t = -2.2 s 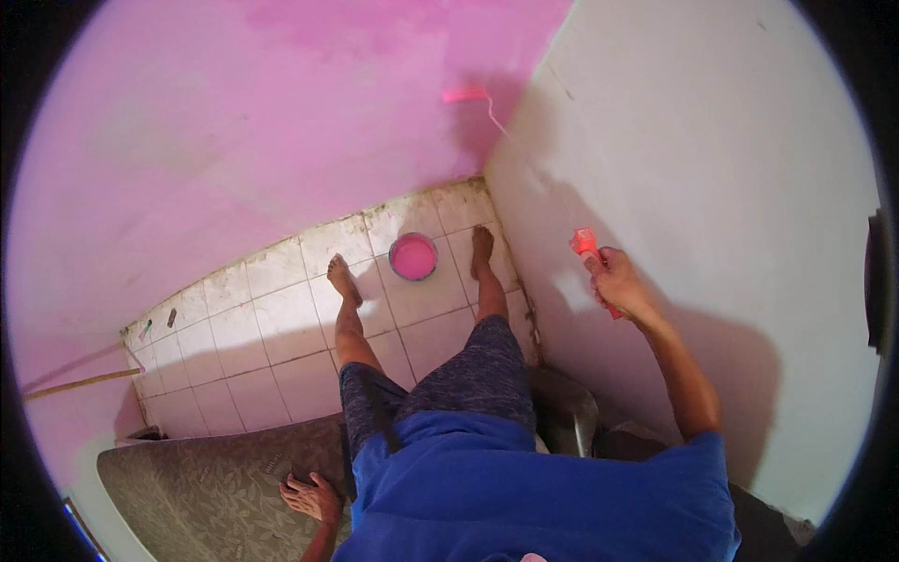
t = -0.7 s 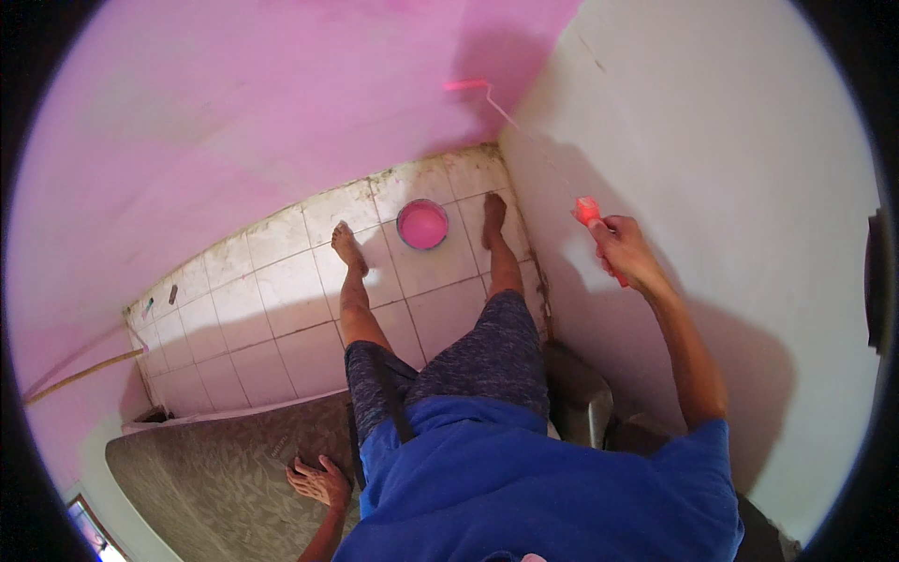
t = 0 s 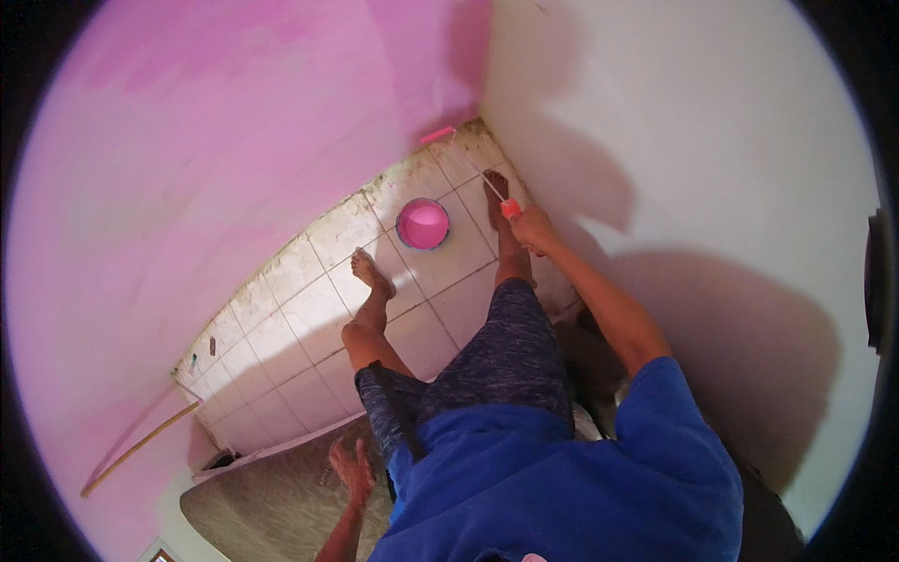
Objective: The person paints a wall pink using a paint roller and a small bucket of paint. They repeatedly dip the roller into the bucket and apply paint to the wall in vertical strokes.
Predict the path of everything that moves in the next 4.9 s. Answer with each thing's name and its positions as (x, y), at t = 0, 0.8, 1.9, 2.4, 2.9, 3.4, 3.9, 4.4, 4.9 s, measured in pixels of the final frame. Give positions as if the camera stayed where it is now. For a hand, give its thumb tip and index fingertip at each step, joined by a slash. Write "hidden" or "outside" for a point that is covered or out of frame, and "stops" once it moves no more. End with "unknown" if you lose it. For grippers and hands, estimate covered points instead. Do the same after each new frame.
paint roller with orange handle: (479, 171) (473, 165) (469, 163) (468, 167) (485, 163) (492, 158) stops
left hand: (361, 443)/(342, 438) (390, 334)/(350, 346) (376, 334)/(364, 329) (371, 373)/(353, 364) (380, 472)/(367, 438) (385, 481)/(374, 449) (387, 476)/(378, 443) stops
right hand: (508, 219)/(521, 224) (505, 211)/(519, 213) (506, 213)/(519, 219) (500, 217)/(511, 221) (506, 210)/(517, 215) (517, 209)/(527, 216) stops

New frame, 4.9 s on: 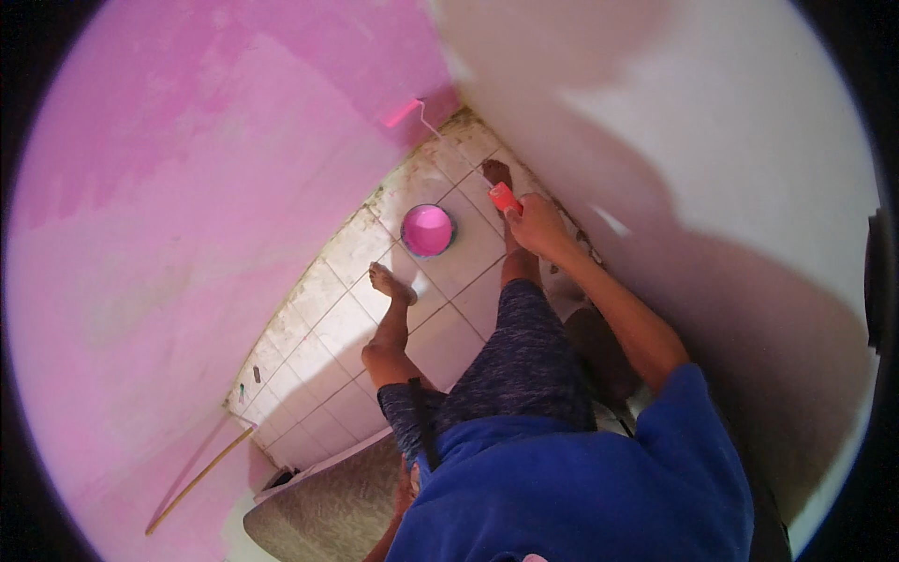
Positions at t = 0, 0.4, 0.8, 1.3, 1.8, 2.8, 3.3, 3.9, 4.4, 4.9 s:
paint roller with orange handle: (464, 157) (464, 155) (461, 158) (462, 164) (463, 156) (450, 137) (450, 142) (447, 154) (469, 120) (454, 114)
left hand: (422, 480)/(413, 452) (425, 482)/(417, 454) (425, 484)/(417, 455) (423, 485)/(417, 457) (427, 482)/(422, 454) (432, 467)/(430, 446) stops
right hand: (508, 212)/(523, 210) (526, 222)/(539, 222) (516, 216)/(529, 215) (490, 207)/(502, 208) (515, 213)/(526, 214) (546, 194)/(557, 203) (543, 195)/(553, 213) (524, 201)/(536, 219) (578, 187)/(590, 208) (584, 181)/(600, 203)

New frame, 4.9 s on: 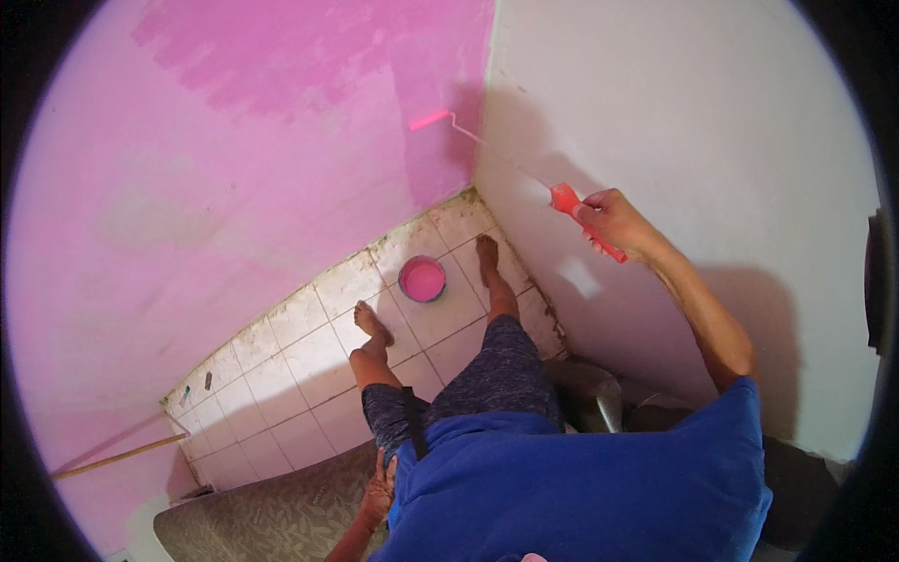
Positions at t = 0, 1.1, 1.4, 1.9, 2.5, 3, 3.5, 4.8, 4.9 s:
paint roller with orange handle: (510, 159) (503, 180) (517, 171) (518, 171) (521, 190) (551, 134) (557, 115) stops
left hand: (390, 481)/(395, 454) (392, 492)/(397, 460) (391, 490)/(398, 460) (389, 486)/(396, 456) (387, 486)/(394, 457) (391, 486)/(398, 459) (395, 491)/(403, 466) (555, 129)/(559, 133) (548, 130)/(552, 132)
right hand: (576, 207)/(583, 226) (564, 223)/(572, 236) (569, 217)/(576, 228) (568, 214)/(573, 224) (563, 231)/(569, 242) (620, 182)/(626, 200) (638, 169)/(643, 185) (661, 193)/(641, 187) (650, 187)/(629, 181)

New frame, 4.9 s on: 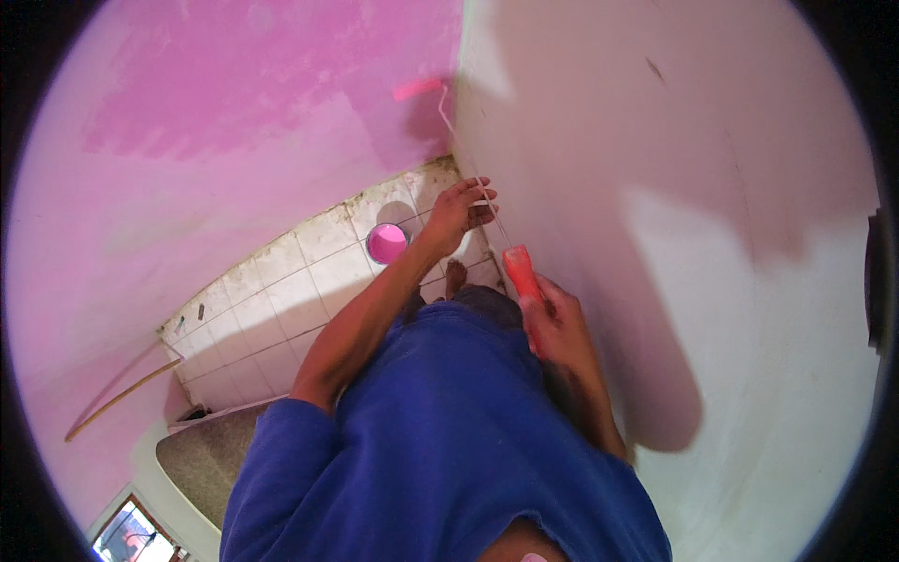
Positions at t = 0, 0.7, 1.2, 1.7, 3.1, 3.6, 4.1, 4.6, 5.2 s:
paint roller with orange handle: (482, 187) (489, 186) (486, 187) (473, 179) (474, 179) (512, 178) (514, 173) (528, 178) (507, 159)
left hand: (477, 187)/(486, 182) (482, 182)/(491, 181) (479, 182)/(488, 180) (468, 175)/(475, 173) (469, 180)/(475, 179) (502, 171)/(511, 170) (508, 165)/(514, 163) (518, 166)/(524, 164) (519, 183)/(522, 182)
right hand: (523, 296)/(519, 272) (550, 310)/(541, 283) (547, 307)/(538, 278) (525, 278)/(513, 265) (524, 286)/(515, 266) (574, 328)/(564, 293) (579, 319)/(569, 285) (594, 328)/(584, 293) (558, 335)/(564, 311)

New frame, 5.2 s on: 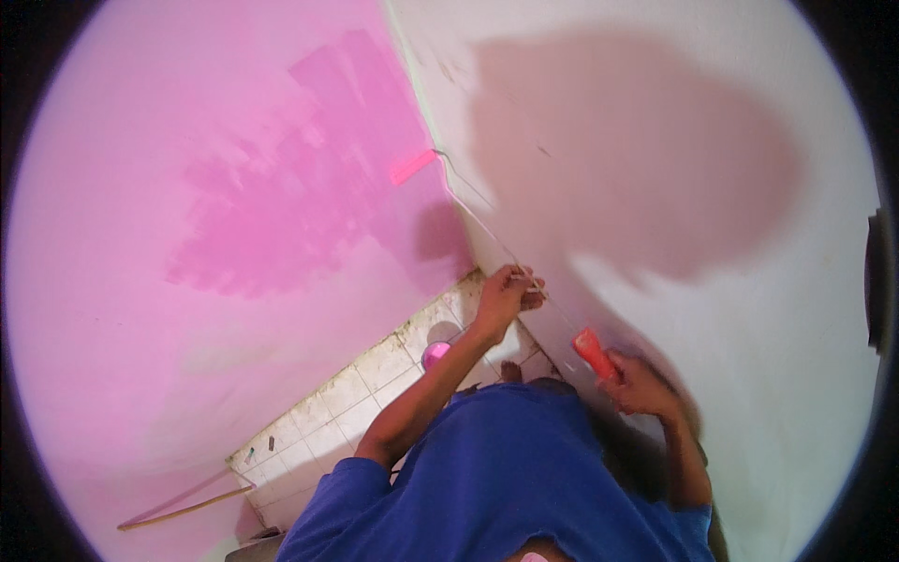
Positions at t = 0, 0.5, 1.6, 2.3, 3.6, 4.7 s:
paint roller with orange handle: (511, 257) (489, 249) (469, 314) (415, 326) (420, 325) (396, 332)
left hand: (528, 274)/(531, 272) (531, 294)/(530, 301) (490, 328)/(493, 337) (424, 308)/(435, 317) (427, 323)/(439, 331) (406, 313)/(424, 311)
right hand: (597, 391)/(599, 369) (565, 378)/(573, 360) (554, 401)/(554, 376) (476, 433)/(481, 427) (459, 410)/(465, 407) (457, 440)/(463, 425)

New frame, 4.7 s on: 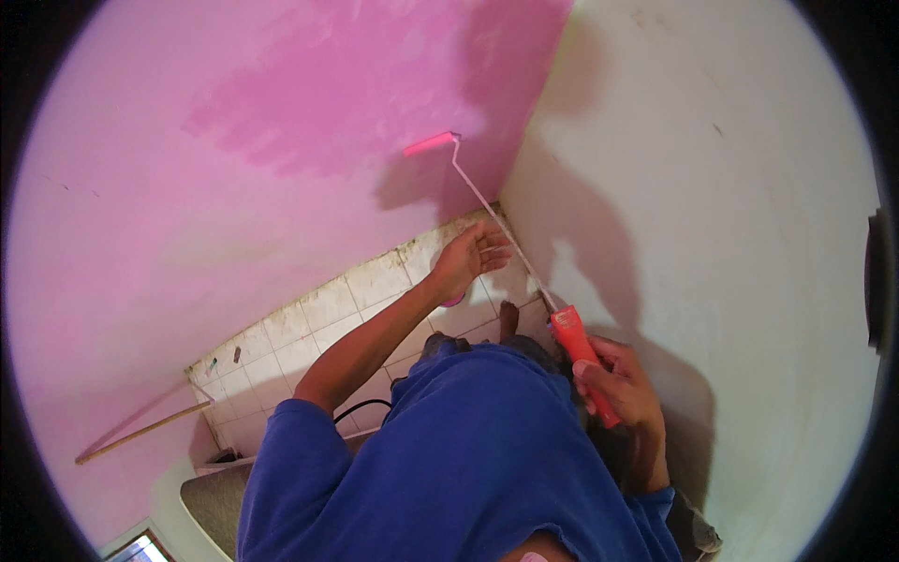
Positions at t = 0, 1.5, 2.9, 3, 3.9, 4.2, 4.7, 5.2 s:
paint roller with orange handle: (514, 243) (510, 238) (481, 343) (482, 346) (466, 326) (466, 328) (468, 327) (466, 335)
left hand: (485, 227)/(501, 230) (512, 223)/(526, 242) (376, 485)/(353, 480) stops
right hand: (575, 368)/(567, 354) (585, 443)/(581, 403) (504, 386)/(505, 385) (506, 382)/(507, 383) (481, 347)/(484, 348) (481, 348)/(484, 349) (485, 347)/(487, 347) (486, 363)/(489, 366)

